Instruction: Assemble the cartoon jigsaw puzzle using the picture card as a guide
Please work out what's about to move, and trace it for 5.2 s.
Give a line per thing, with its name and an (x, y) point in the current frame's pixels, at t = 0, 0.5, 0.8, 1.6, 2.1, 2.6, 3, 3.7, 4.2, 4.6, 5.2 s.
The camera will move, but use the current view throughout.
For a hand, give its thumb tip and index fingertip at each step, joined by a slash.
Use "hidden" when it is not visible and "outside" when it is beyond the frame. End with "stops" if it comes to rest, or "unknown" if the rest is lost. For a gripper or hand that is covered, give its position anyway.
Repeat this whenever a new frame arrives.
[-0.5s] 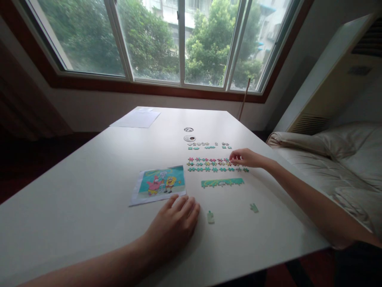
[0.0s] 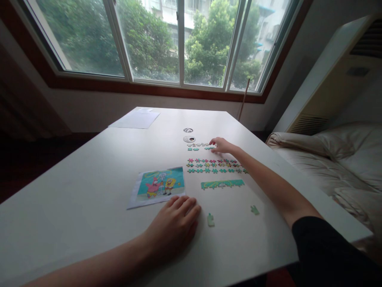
teal puzzle piece: (212, 147) (213, 149) (215, 151) (225, 205) stops
teal puzzle piece: (229, 148) (229, 148) (229, 148) (229, 148) (230, 148) (230, 151) (236, 199) stops
right hand: (212, 151)/(209, 146) (211, 154)/(212, 150) (214, 154)/(213, 150) (227, 205)/(226, 202) (229, 150)/(230, 146) (228, 155)/(231, 152) (238, 204)/(239, 198) (224, 150)/(223, 147) (222, 153)/(225, 151) stops

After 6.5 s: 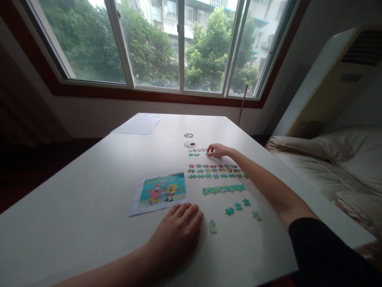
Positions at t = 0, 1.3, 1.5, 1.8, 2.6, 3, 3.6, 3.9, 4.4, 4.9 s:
teal puzzle piece: (208, 154) (255, 201) stops
teal puzzle piece: (196, 155) (196, 155) (196, 155) (197, 155) (255, 187) (264, 195) stops
teal puzzle piece: (190, 155) (190, 155) (190, 155) (190, 155) (190, 155) (190, 155) (191, 154) (192, 157) (258, 184) (257, 188)
right hand: (208, 157)/(208, 154) (231, 177)/(232, 177) (207, 161)/(206, 160) (198, 158)/(198, 156) (258, 190)/(257, 186) (250, 184)/(251, 181) (191, 158)/(190, 155) (194, 160)/(194, 158) (256, 187)/(256, 185) (257, 186)/(259, 185)

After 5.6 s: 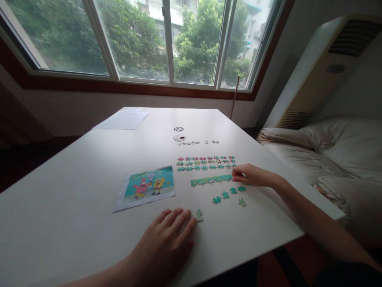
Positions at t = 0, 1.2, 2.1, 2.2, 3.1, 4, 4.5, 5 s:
teal puzzle piece: (217, 199) (222, 200) (225, 190) (226, 188) (234, 204) (230, 201) stops
teal puzzle piece: (225, 195) (225, 195) (225, 195) (225, 195) (225, 195) (225, 195) (225, 195) (243, 188)
light green corner puzzle piece: (242, 203) (242, 203) (230, 212) (229, 214) (232, 213) (233, 212) stops
left hand: (188, 235)/(197, 223) (248, 245)/(245, 232) (240, 259)/(238, 230) (237, 260)/(237, 232) (236, 260)/(238, 240) (237, 261)/(239, 240) (237, 260)/(239, 238) (205, 233)/(214, 223)
right hand: (233, 180)/(237, 181) (225, 205)/(224, 199) (225, 193)/(227, 192) (228, 190)/(229, 188) (234, 201)/(232, 204) (229, 200)/(222, 200) (237, 180)/(235, 182) (245, 195)/(245, 189)

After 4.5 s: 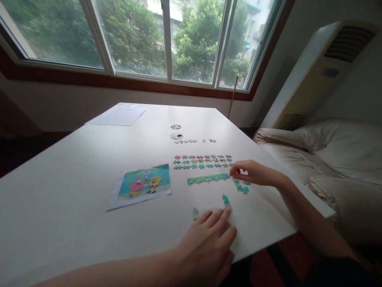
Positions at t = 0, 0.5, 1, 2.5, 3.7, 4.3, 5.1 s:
teal puzzle piece: (240, 188) (239, 187) (239, 188) (200, 204) (198, 208) (190, 205) (189, 205)
teal puzzle piece: (236, 182) (236, 182) (236, 182) (236, 182) (236, 182) (237, 181) (232, 189)
left hand: (232, 257)/(234, 236) (200, 231)/(209, 221) (188, 233)/(198, 223) (187, 235)/(201, 220) (186, 235)/(200, 226) (197, 239)/(204, 227) (229, 234)/(233, 219)
right hand: (233, 179)/(231, 180) (240, 193)/(241, 188) (241, 194)/(242, 189) (201, 205)/(198, 202) (247, 177)/(246, 175) (239, 187)/(237, 183) (237, 196)/(233, 191)

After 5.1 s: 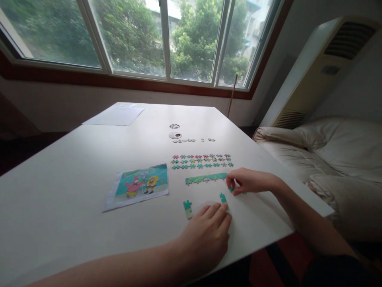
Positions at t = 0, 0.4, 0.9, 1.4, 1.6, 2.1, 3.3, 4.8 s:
teal puzzle piece: (223, 198) (225, 199) (226, 201) (226, 201) (226, 201) (226, 201) (225, 201) (231, 209)
teal puzzle piece: (231, 189) (233, 191) (225, 193) (224, 194) (224, 195) (224, 195) (224, 195) (229, 201)
teal puzzle piece: (246, 182) (246, 182) (246, 182) (246, 182) (246, 182) (246, 182) (246, 182) (228, 192)
light green corner puzzle piece: (226, 206) (228, 208) (229, 210) (229, 211) (229, 211) (229, 211) (228, 210) (234, 219)
right hand: (236, 196)/(232, 190) (237, 197)/(234, 191) (225, 193)/(224, 191) (225, 197)/(224, 193) (225, 197)/(224, 193) (245, 169)/(244, 168) (249, 186)/(249, 182) (228, 196)/(225, 192)

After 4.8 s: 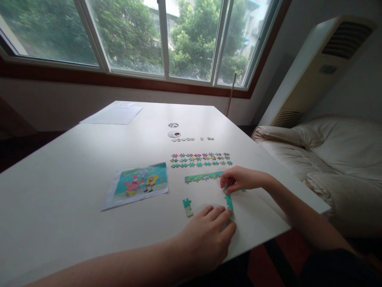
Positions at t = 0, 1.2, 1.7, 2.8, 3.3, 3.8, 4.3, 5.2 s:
teal puzzle piece: (230, 206) (236, 197) (234, 193) stops
teal puzzle piece: (187, 203) (187, 203) (187, 203) (187, 203) (187, 203) (187, 203) (188, 201) (198, 201)
teal puzzle piece: (228, 199) (233, 191) (232, 188) stops
teal puzzle piece: (226, 190) (230, 183) stops
light green corner puzzle piece: (189, 212) (189, 212) (189, 212) (189, 212) (189, 212) (189, 212) (191, 210) (199, 210)
light green corner puzzle piece: (232, 216) (238, 203) (237, 200) stops
left hand: (231, 241)/(234, 228) (207, 218)/(213, 201) (181, 192)/(186, 182) (181, 193)/(187, 182) (181, 194)/(187, 182) (180, 193)/(187, 181) (187, 226)/(195, 222) (186, 225)/(199, 214)
right hand: (227, 194)/(224, 190) (233, 188)/(232, 181) (231, 184)/(229, 178) (226, 172)/(225, 173) (226, 174)/(225, 173) (235, 171)/(235, 169) (239, 176)/(238, 172) (245, 192)/(241, 184)

